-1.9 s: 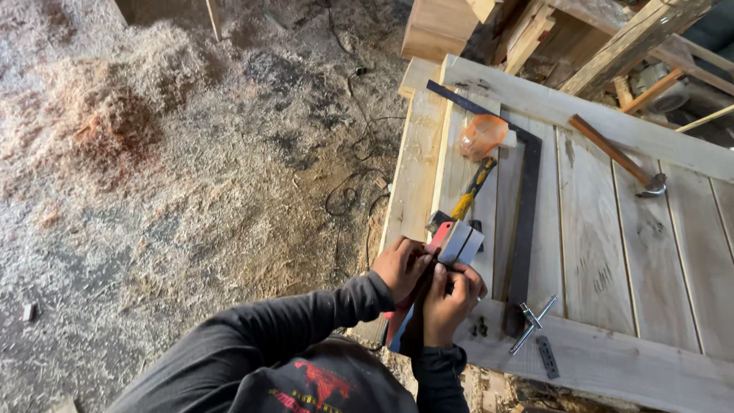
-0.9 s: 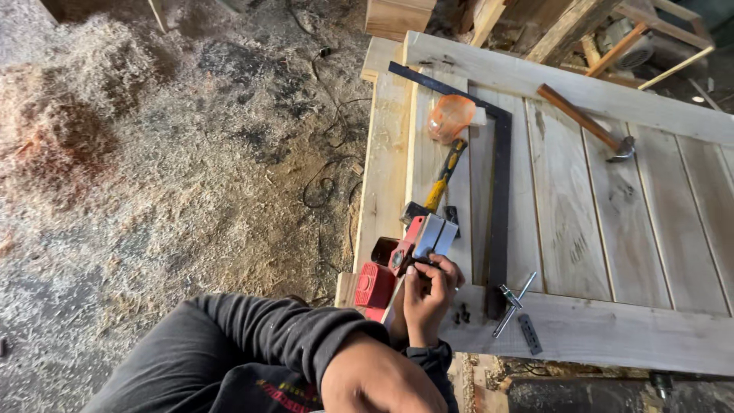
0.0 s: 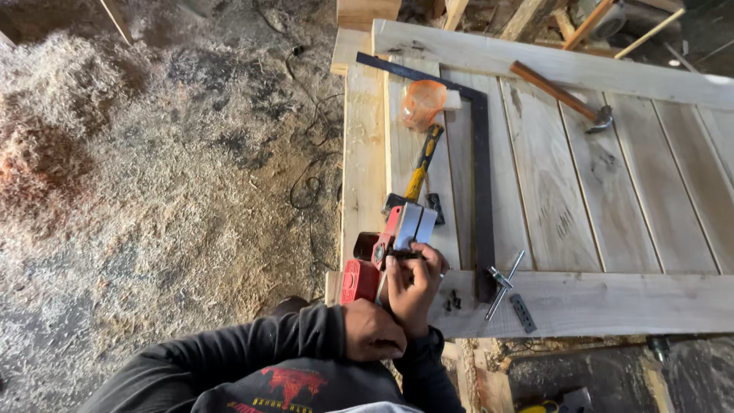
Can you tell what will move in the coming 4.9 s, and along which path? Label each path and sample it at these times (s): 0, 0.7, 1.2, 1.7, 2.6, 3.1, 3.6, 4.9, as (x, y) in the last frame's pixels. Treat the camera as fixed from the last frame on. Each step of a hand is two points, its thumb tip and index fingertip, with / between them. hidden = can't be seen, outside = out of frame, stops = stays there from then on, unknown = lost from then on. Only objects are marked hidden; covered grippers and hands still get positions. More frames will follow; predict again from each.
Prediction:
red and silver electric planer: (385, 262) (388, 261) (388, 261) (387, 263) (384, 264) (387, 271) (397, 283) (399, 287)
left hand: (395, 355)/(398, 351) (395, 355)/(399, 350) (393, 357)/(397, 352) (387, 367)/(391, 366) (397, 343)/(403, 343) (394, 336)/(400, 330) (394, 273)/(387, 270) (391, 277)/(394, 267)
right hand: (392, 260)/(402, 262) (391, 259)/(400, 263) (392, 257)/(403, 258) (393, 265)/(400, 263) (390, 261)/(399, 263) (399, 272)/(407, 271) (417, 282)/(421, 274) (403, 272)/(411, 274)

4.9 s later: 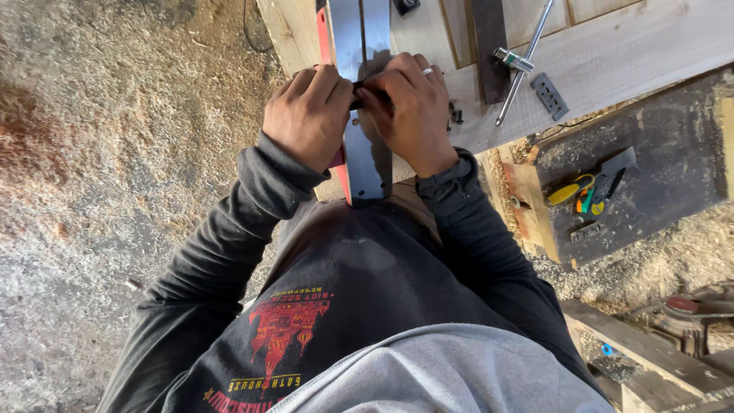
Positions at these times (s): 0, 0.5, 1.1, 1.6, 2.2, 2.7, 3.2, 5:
red and silver electric planer: (362, 115) (361, 112) (334, 109) (334, 109) hidden hidden hidden (345, 89)
small metal try square: hidden hidden hidden hidden hidden outside outside (342, 189)
left hand: (345, 106)/(344, 91) (340, 115)/(337, 100) (276, 251)/(266, 256) (350, 267)/(339, 265) (543, 306)/(531, 292) (636, 285)/(642, 274) (648, 290)/(628, 280) (371, 178)/(373, 164)
right hand: (362, 91)/(372, 90) (370, 87)/(380, 84) (432, 262)/(434, 264) (409, 392)/(399, 393) (510, 379)/(498, 378) (672, 372)/(663, 367) outside unknown

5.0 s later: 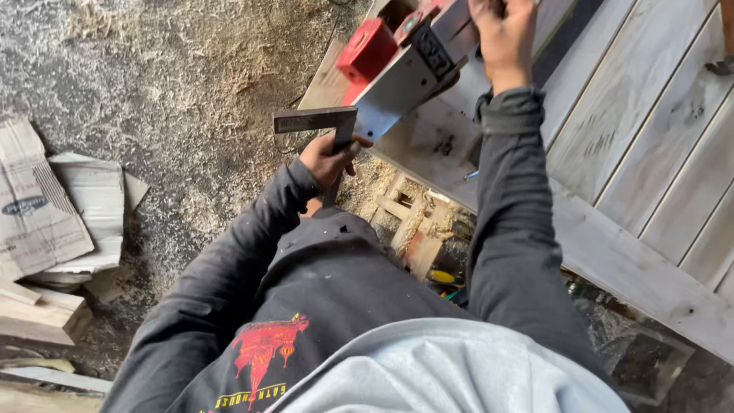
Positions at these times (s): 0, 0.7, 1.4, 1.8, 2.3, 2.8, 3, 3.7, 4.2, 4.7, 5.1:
red and silver electric planer: (407, 71) (439, 42) (445, 90) (477, 85) (482, 79) (477, 80) (480, 78) (495, 92) stops
small metal try square: (342, 124) outside outside outside outside outside outside outside outside outside outside
left hand: (353, 146)/(363, 140) outside (396, 23)/(388, 43) (394, 40)/(388, 40) outside outside outside outside outside outside outside/(495, 0)

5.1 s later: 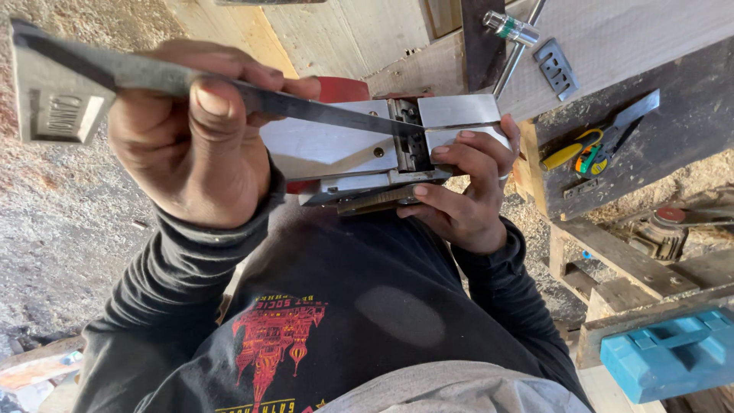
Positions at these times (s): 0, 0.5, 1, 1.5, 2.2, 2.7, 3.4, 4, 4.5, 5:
red and silver electric planer: (367, 145) (366, 145) (366, 140) (364, 141) (369, 152) (373, 149) (372, 163) (372, 169) (355, 148) (360, 150)
small metal try square: (166, 77) (162, 56) (234, 78) (279, 92) (362, 106) (364, 134) (386, 147) (389, 145) (140, 96) (121, 88)
left hand: (197, 102)/(221, 85) (193, 80)/(220, 63) outside (279, 121)/(263, 105) (353, 124)/(353, 99) (353, 146)/(356, 122) (359, 155)/(373, 133) (363, 155)/(372, 134) (41, 110)/(34, 77) (162, 108)/(174, 92)
right hand: (394, 214)/(423, 191) (393, 211)/(419, 188) (395, 209)/(426, 176) (401, 196)/(427, 165) (399, 198)/(422, 171) (398, 195)/(432, 165) (402, 206)/(424, 178) (404, 207)/(421, 179) (394, 210)/(427, 186) (385, 222)/(433, 193)

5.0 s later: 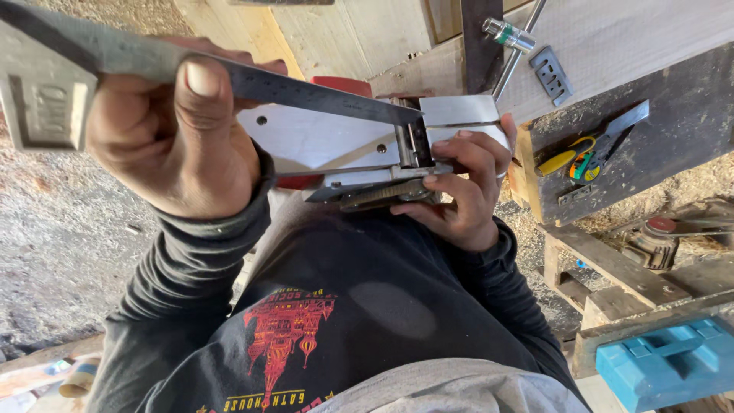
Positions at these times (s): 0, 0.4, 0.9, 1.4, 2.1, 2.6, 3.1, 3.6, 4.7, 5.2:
red and silver electric planer: (367, 142) (367, 141) (368, 138) (368, 136) (365, 132) (368, 128) (363, 122) (361, 127) (369, 137) (367, 135)
small metal try square: (161, 60) (205, 49) (202, 16) (185, 3) outside outside outside outside (325, 80) (315, 92)
left hand: (198, 79)/(205, 68) (249, 73)/(251, 64) (230, 40)/(231, 30) (233, 43)/(228, 38) (252, 4)/(256, 4) outside outside outside (306, 100)/(293, 98) (303, 104)/(291, 102)
right hand: (389, 212)/(436, 183) (389, 211)/(433, 182) (389, 209)/(433, 179) (390, 208)/(430, 177) (395, 193)/(430, 161) (404, 184)/(436, 151) (407, 182)/(442, 147) (407, 184)/(440, 149) (405, 189)/(437, 165) (406, 197)/(436, 173)

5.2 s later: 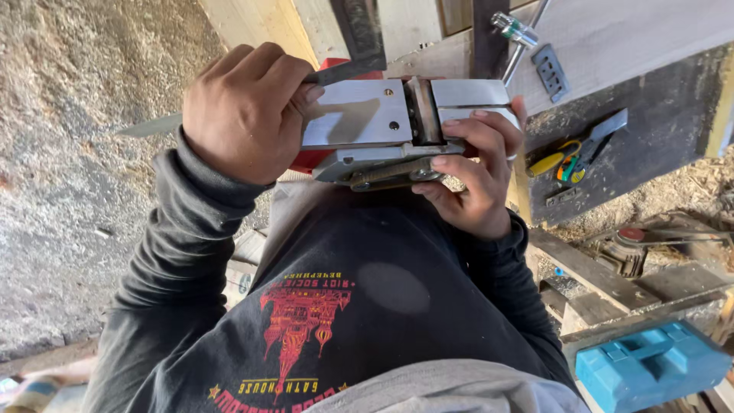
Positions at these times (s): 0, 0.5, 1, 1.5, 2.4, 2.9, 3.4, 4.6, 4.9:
red and silver electric planer: (373, 124) (371, 129) (374, 129) (373, 130) (378, 144) (379, 145) (376, 143) (376, 124) (379, 125)
small metal try square: (327, 76) (375, 73) (378, 78) (384, 77) (397, 118) (398, 120) (387, 118) (381, 72) (390, 95)
left hand: (314, 88)/(302, 85) (363, 81)/(353, 75) (373, 83)/(359, 73) (375, 83)/(358, 75) (371, 134)/(370, 114) (367, 131)/(374, 108) (350, 125)/(362, 104) (365, 95)/(359, 74) (362, 109)/(362, 86)
right hand: (409, 187)/(440, 163) (408, 189)/(445, 165) (410, 190)/(442, 161) (411, 187)/(441, 163) (408, 189)/(441, 161) (407, 190)/(440, 162) (405, 190)/(443, 160) (407, 167)/(438, 141) (404, 166)/(435, 138)

